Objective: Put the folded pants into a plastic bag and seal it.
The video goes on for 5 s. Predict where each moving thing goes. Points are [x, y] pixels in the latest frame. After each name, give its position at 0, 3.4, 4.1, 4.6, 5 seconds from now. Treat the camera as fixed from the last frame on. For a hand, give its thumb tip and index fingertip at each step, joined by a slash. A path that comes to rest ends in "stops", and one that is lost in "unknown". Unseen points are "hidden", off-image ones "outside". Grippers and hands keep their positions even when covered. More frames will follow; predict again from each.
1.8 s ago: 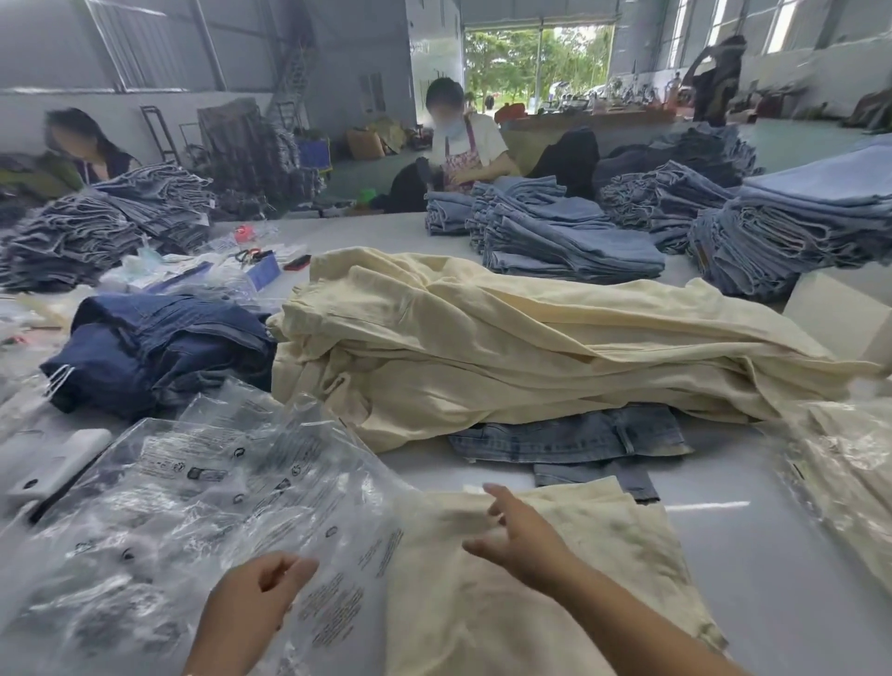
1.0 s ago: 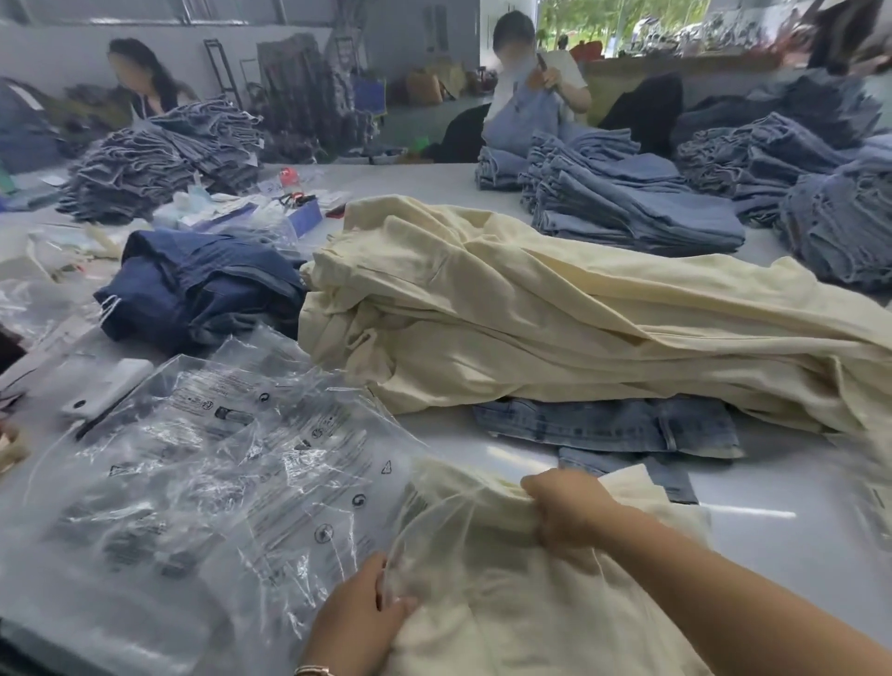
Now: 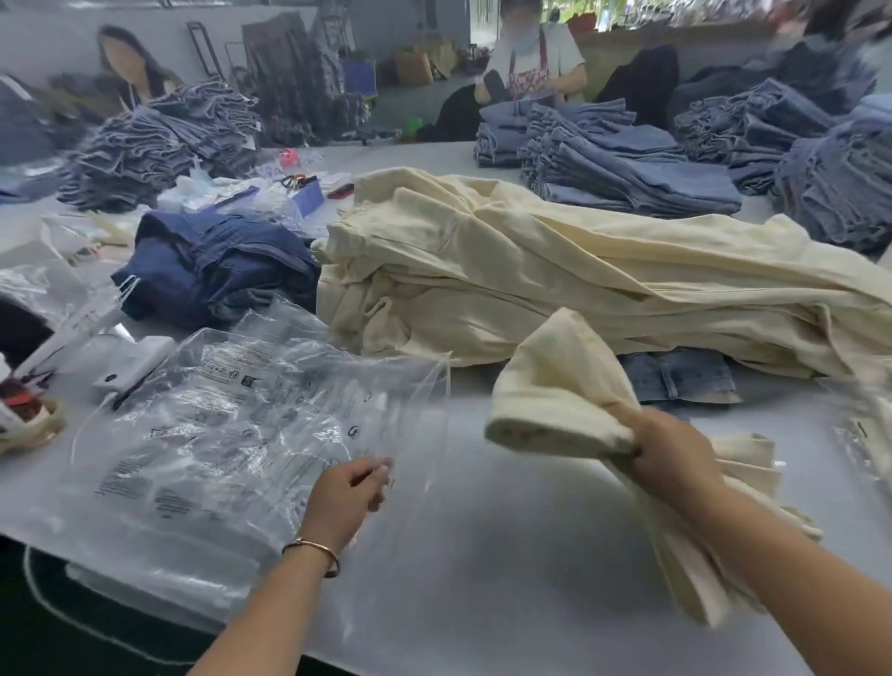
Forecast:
beige pants: [641, 460] [402, 452] [428, 484] stops
clear plastic bag: [328, 453] [406, 460] [426, 497] [412, 502] [400, 510]
left hand: [384, 466]/[394, 470] [313, 570]/[301, 549] [294, 605]/[283, 634] [265, 633]/[264, 638] [263, 628]/[262, 644]
right hand: [609, 444]/[593, 397] [416, 491]/[433, 428] [585, 584]/[586, 595] [549, 598]/[547, 615] [253, 642]/[245, 666]

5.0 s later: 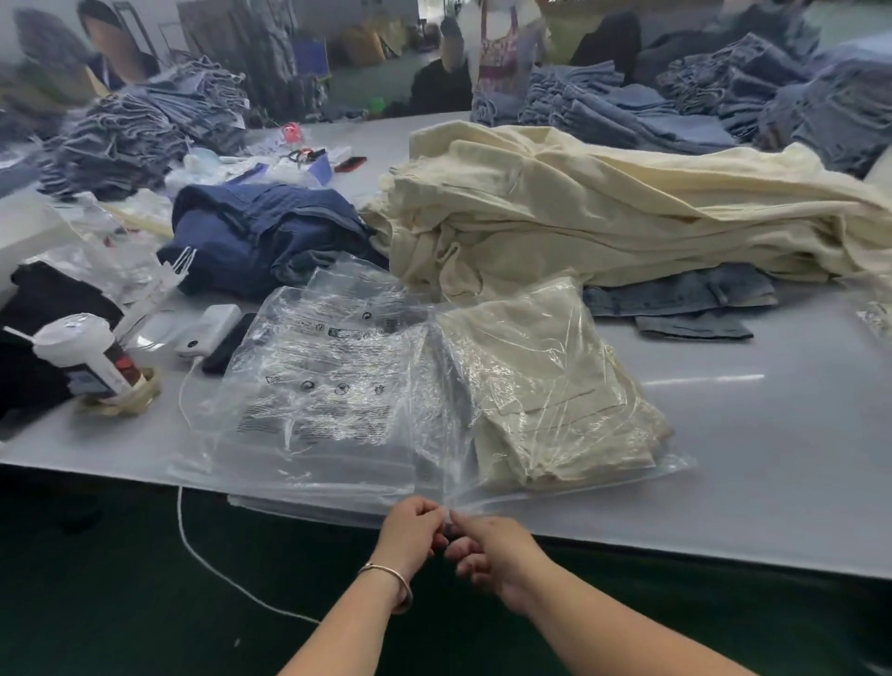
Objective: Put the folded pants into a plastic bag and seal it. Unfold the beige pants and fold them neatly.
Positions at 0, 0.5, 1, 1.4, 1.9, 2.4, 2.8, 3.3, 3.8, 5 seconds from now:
beige pants: [546, 390] [546, 390] [546, 390] [546, 390] [625, 375] outside outside outside stops
clear plastic bag: [546, 397] [539, 395] [539, 401] [537, 393] [631, 367] outside outside outside stops
beige pants: [627, 195] [627, 195] [627, 195] [627, 195] [627, 195] [627, 195] [627, 195] [627, 195] [627, 195] [614, 220]
left hand: [440, 511]/[445, 521] [440, 496]/[445, 508] [421, 496]/[426, 508] [482, 429]/[435, 412] [642, 355]/[595, 362] outside outside outside/[887, 316] [577, 235]/[584, 237] [551, 176]/[575, 197]
right hand: [449, 512]/[442, 535] [494, 495]/[491, 503] [688, 473]/[684, 475] [608, 403]/[660, 395] [702, 345]/[696, 332] outside outside outside [659, 204]/[659, 208] [600, 243]/[597, 223]

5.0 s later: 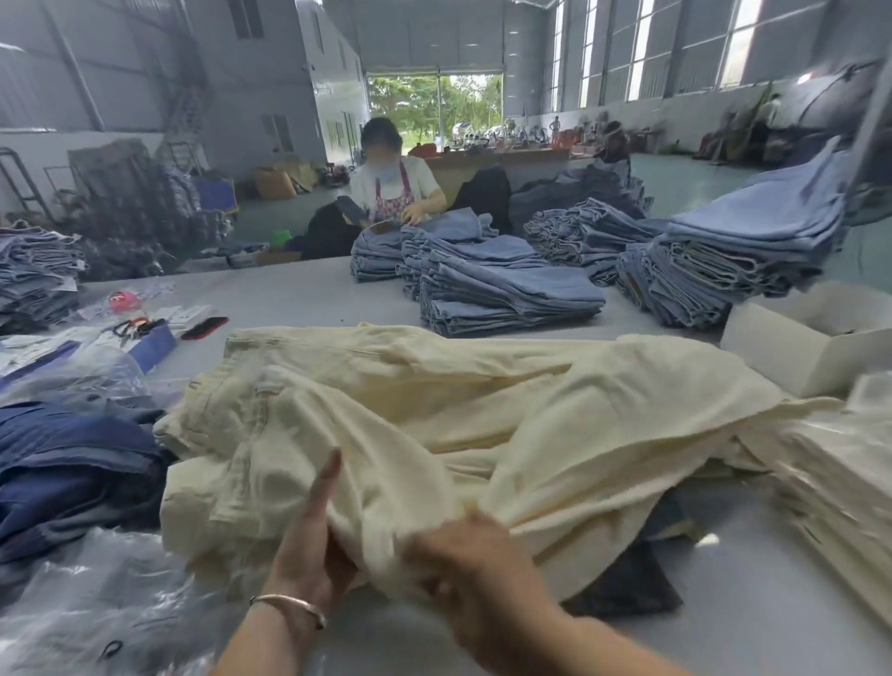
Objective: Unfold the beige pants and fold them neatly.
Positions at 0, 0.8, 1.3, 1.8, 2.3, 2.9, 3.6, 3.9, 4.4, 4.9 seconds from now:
beige pants: [467, 481] [557, 653] outside outside outside outside outside outside outside outside
left hand: [355, 452]/[396, 477] outside outside outside outside outside outside outside outside outside
right hand: [426, 591]/[412, 569] outside/[610, 665] outside outside outside/[362, 601] [227, 449]/[185, 439] outside outside outside/[212, 672] [317, 592]/[322, 563]

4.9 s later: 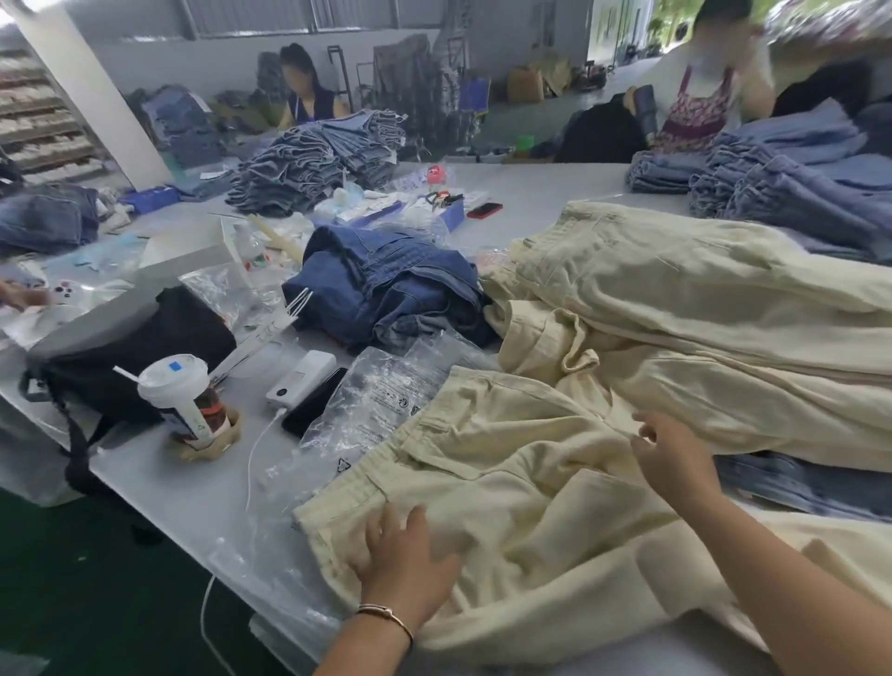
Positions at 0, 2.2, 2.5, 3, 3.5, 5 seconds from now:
beige pants: [557, 523] [811, 649] [791, 654] [783, 637] [799, 589] [837, 664]
left hand: [456, 543]/[422, 497] outside outside [843, 592]/[809, 577] outside outside/[813, 619]
right hand: [635, 434]/[634, 416] outside outside outside outside unknown

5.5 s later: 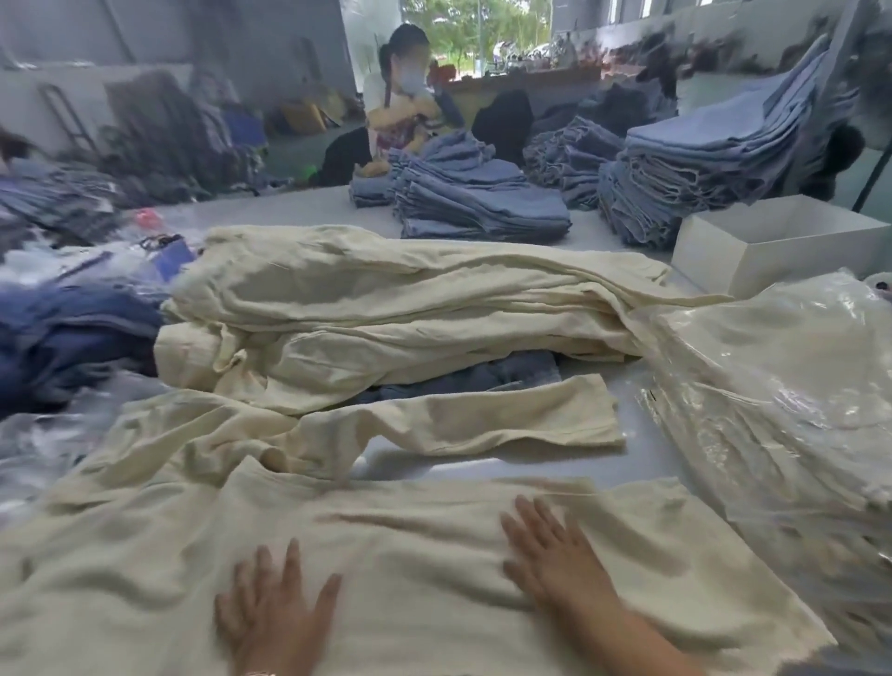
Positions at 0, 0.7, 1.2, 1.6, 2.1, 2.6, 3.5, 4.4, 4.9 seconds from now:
beige pants: [362, 537] [362, 537] [346, 502] [359, 503] [368, 511] [361, 494] [376, 475] [373, 484] [353, 503]
left hand: [333, 561]/[286, 535] [302, 519]/[265, 496] [285, 439]/[283, 454] [330, 407]/[335, 397] [314, 445]/[306, 432] [321, 415]/[295, 425] [287, 404]/[279, 403] [289, 377]/[282, 390] [252, 417]/[242, 400]
right hand: [499, 555]/[497, 507] [521, 491]/[521, 449] [527, 440]/[522, 447] [505, 441]/[512, 425] [543, 436]/[552, 428] [557, 428]/[546, 414] [557, 334]/[553, 343] [449, 467]/[436, 463] [399, 493]/[397, 450]

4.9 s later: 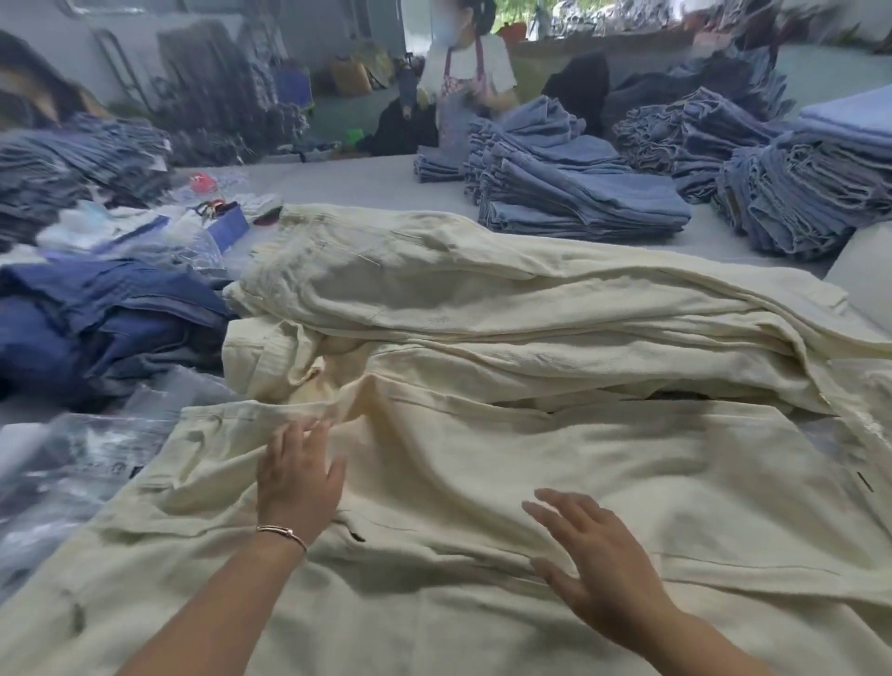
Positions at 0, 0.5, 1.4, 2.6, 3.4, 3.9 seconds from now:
beige pants: [446, 544] [446, 544] [405, 522] outside outside outside
left hand: [338, 455]/[324, 429] [129, 509]/[119, 484] [185, 422]/[179, 423] outside outside/[18, 638] [239, 642]/[266, 620]
right hand: [533, 590]/[525, 526] [463, 544]/[460, 496] [507, 403]/[506, 409] outside outside outside

